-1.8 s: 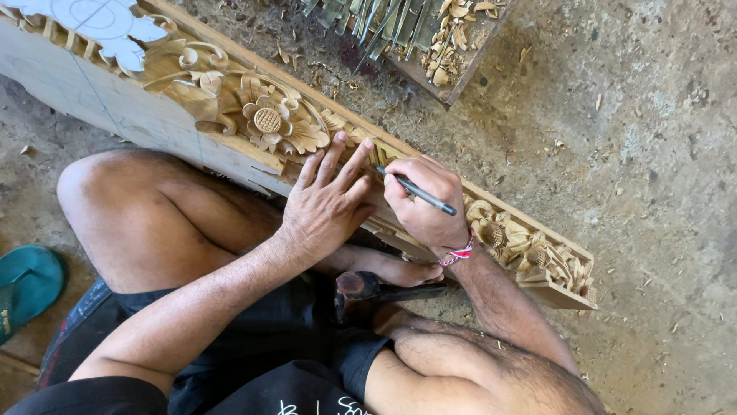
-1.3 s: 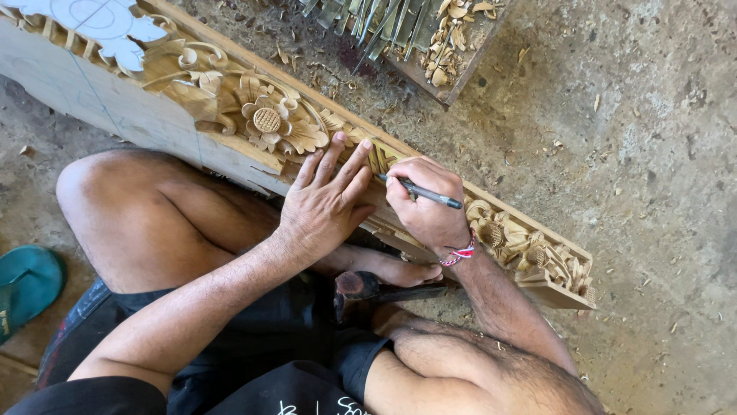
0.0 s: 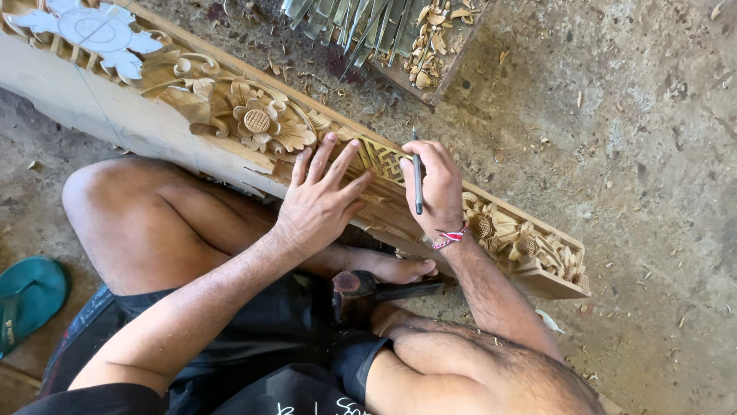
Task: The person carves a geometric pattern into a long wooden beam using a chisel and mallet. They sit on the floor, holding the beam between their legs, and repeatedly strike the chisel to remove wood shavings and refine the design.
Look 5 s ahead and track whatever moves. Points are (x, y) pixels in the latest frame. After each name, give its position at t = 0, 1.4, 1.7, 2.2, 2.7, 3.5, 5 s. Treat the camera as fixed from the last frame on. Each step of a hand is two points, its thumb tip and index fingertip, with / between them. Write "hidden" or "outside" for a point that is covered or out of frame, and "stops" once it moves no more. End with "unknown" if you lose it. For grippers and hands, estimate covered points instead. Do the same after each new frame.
grey ballpoint pen: (417, 173) (413, 179) (417, 166) (394, 161) (390, 160) (388, 159) (384, 144)
yellow geometric stencil: (381, 163) (358, 161) (346, 148) stops
left hand: (365, 205)/(370, 173) (331, 154)/(322, 97) (326, 143)/(329, 117) (324, 136)/(329, 111) (329, 138)/(327, 112) (324, 136)/(329, 124) (330, 151)/(343, 151)
right hand: (404, 160)/(404, 148) (380, 165)/(389, 155) (396, 152)/(399, 140) (373, 166)/(382, 139) (368, 166)/(378, 135) (366, 164)/(376, 132) (355, 147)/(375, 114)

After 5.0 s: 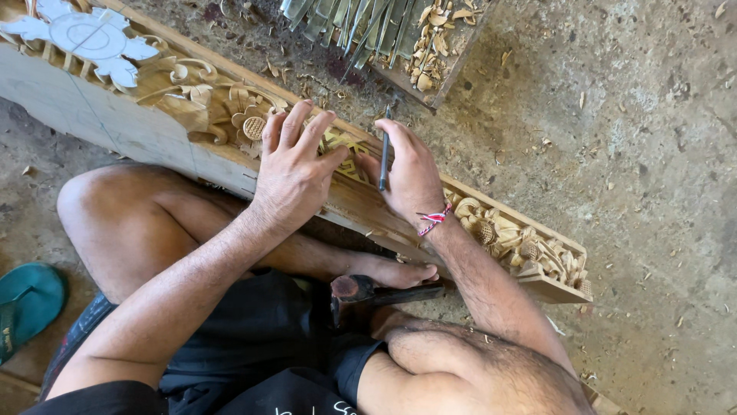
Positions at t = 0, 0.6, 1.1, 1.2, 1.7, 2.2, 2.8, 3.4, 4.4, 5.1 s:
left hand: (330, 158)/(343, 158) (334, 149)/(355, 150) (339, 141)/(349, 142) (339, 140)/(349, 141) (338, 139)/(349, 138) (321, 173)/(337, 177) (324, 171)/(332, 170) (347, 207)/(344, 176) (348, 210)/(348, 174) (350, 210)/(349, 170)

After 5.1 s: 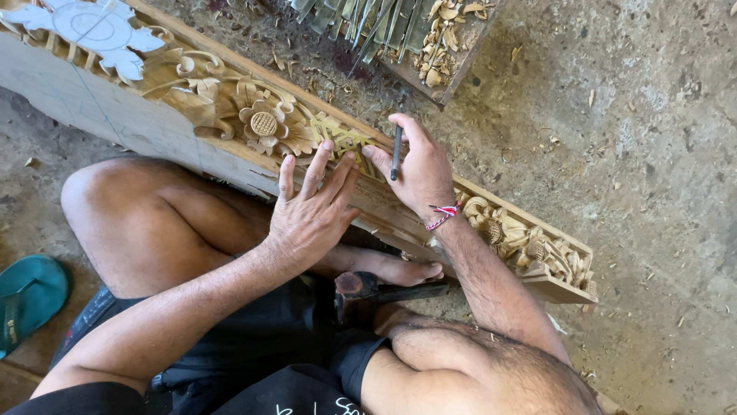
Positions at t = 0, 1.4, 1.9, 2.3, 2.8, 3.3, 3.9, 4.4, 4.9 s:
grey ballpoint pen: (397, 141) (399, 140) (399, 139) (398, 140) (398, 140) (399, 139) (440, 162) (407, 175) (405, 182)
right hand: (364, 149)/(391, 119) (364, 146)/(393, 118) (365, 146)/(394, 119) (364, 146)/(393, 118) (362, 147)/(392, 118) (365, 147)/(394, 117) (417, 151)/(415, 135) (378, 160)/(377, 158) (373, 164)/(373, 164)

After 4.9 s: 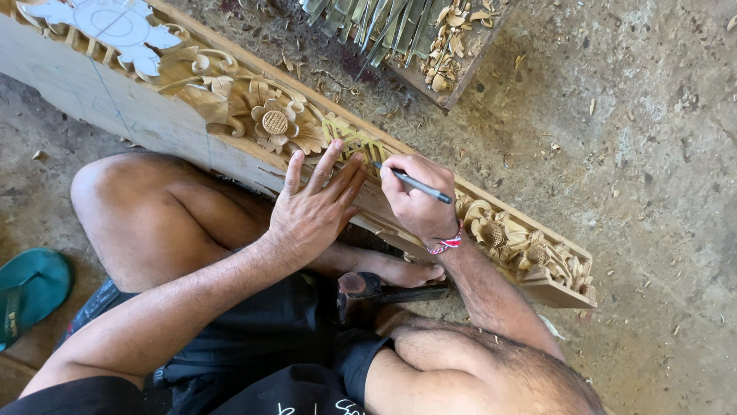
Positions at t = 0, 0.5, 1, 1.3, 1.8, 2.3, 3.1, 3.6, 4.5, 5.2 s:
grey ballpoint pen: (413, 183) (412, 171) (403, 172) (404, 171) (408, 166) (413, 164) (427, 170) (417, 177) (414, 181) (411, 180)
right hand: (383, 165)/(383, 165) (381, 157)/(381, 155) (375, 159)/(372, 158) (375, 159)/(371, 156) (377, 155)/(375, 154) (383, 152)/(381, 150) (397, 157)/(393, 158) (388, 167)/(388, 167) stops

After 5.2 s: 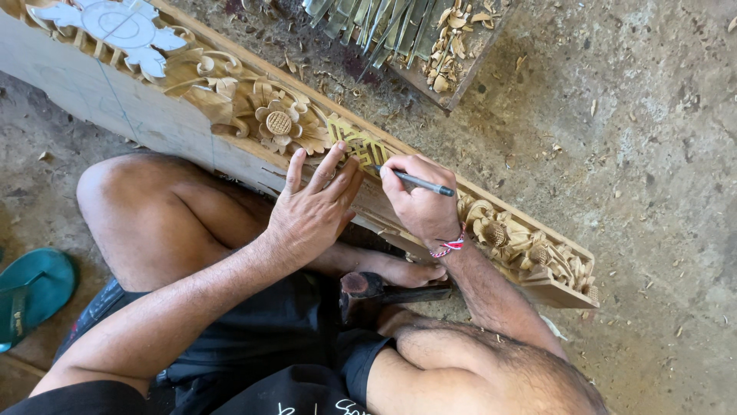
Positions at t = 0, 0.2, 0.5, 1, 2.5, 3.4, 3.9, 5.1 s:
grey ballpoint pen: (413, 180) (411, 185) (421, 180) (420, 181) (406, 179) (401, 181) (390, 183) (404, 184)
right hand: (384, 166)/(385, 166) (378, 170)/(379, 170) (390, 168)/(391, 168) (390, 168)/(391, 170) (378, 163)/(381, 165) (371, 165)/(371, 165) (366, 167)/(363, 164) (374, 167)/(371, 167)

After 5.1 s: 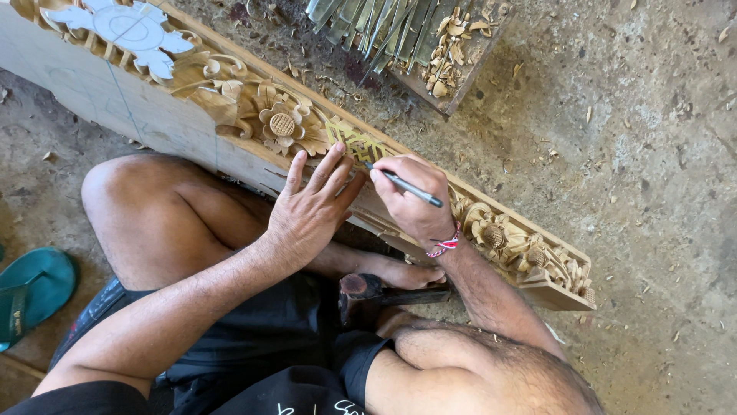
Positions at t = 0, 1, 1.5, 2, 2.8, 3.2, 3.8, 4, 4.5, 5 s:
grey ballpoint pen: (404, 184) (405, 181) (410, 180) (396, 189) (436, 167) (440, 164) (433, 174) (401, 187) (397, 188) (410, 179)
yellow geometric stencil: (358, 148) (359, 148) (359, 148) (358, 147) (356, 140) (333, 98) (292, 25) stops
left hand: (346, 214)/(361, 176) (344, 214)/(362, 174) (345, 214)/(362, 175) (346, 213)/(361, 175) (322, 173)/(348, 152) (321, 121)/(321, 120) (248, 30)/(246, 35) stops
right hand: (375, 168)/(372, 168) (376, 168)/(374, 166) (379, 164)/(379, 164) (371, 174)/(367, 170) (422, 153)/(413, 139) (428, 153)/(424, 137) (405, 165)/(403, 160) (372, 175)/(372, 170) (372, 172)/(367, 173) (387, 165)/(383, 159)

